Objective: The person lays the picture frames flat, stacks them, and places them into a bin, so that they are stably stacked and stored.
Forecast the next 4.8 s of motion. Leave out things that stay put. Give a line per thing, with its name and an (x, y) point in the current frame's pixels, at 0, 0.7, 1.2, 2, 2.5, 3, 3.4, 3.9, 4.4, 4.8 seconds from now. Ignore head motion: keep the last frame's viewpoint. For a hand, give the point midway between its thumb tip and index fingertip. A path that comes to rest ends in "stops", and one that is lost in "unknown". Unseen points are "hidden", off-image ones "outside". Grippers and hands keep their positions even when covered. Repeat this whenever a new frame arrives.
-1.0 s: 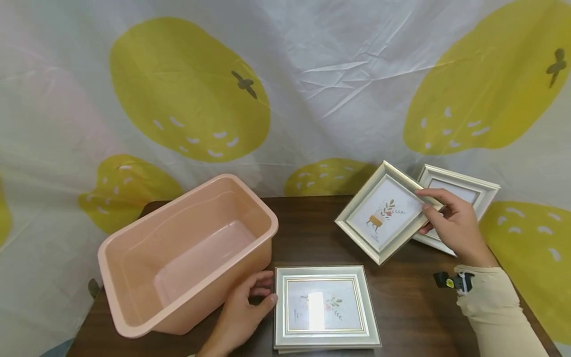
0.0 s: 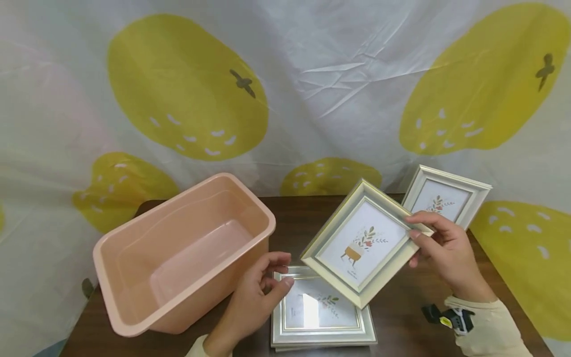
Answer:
champagne-gold picture frame: (366, 242) (349, 279) (351, 282) (352, 271) (346, 277) (337, 294) (331, 301) (325, 302) stops
left hand: (296, 263) (317, 254) (320, 262) (308, 272) (298, 275) (286, 279) (281, 270) (282, 259) stops
right hand: (404, 226) (389, 247) (392, 247) (396, 243) (386, 248) (376, 266) (370, 277) (363, 290) stops

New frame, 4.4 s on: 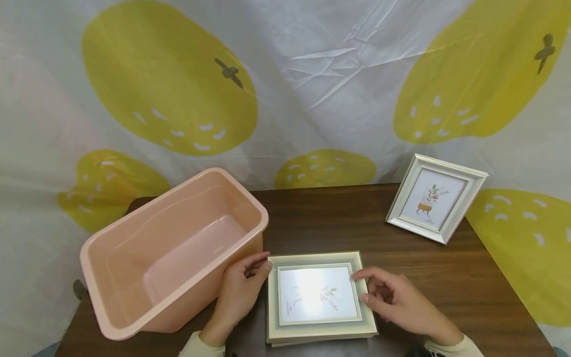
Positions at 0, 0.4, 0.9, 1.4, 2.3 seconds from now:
right hand: (356, 282) (354, 282) (354, 276) (353, 274) (364, 238)

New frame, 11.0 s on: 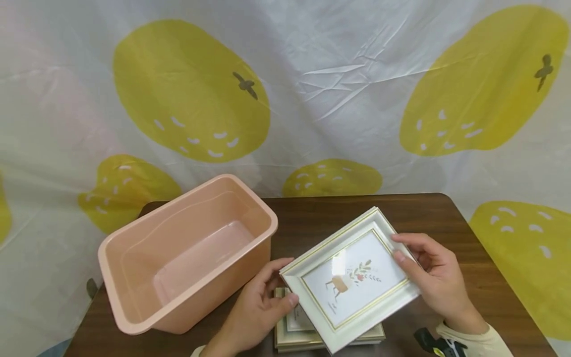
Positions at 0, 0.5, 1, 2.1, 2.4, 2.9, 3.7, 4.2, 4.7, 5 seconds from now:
white picture frame with gold trim: (353, 280) (338, 277) (332, 284) (326, 293) stops
left hand: (300, 273) (287, 262) (281, 261) (283, 265) (284, 265) (283, 266) (283, 276) stops
right hand: (391, 243) (375, 247) (370, 257) (362, 271) (359, 272) (360, 274) (359, 272) (361, 276) stops

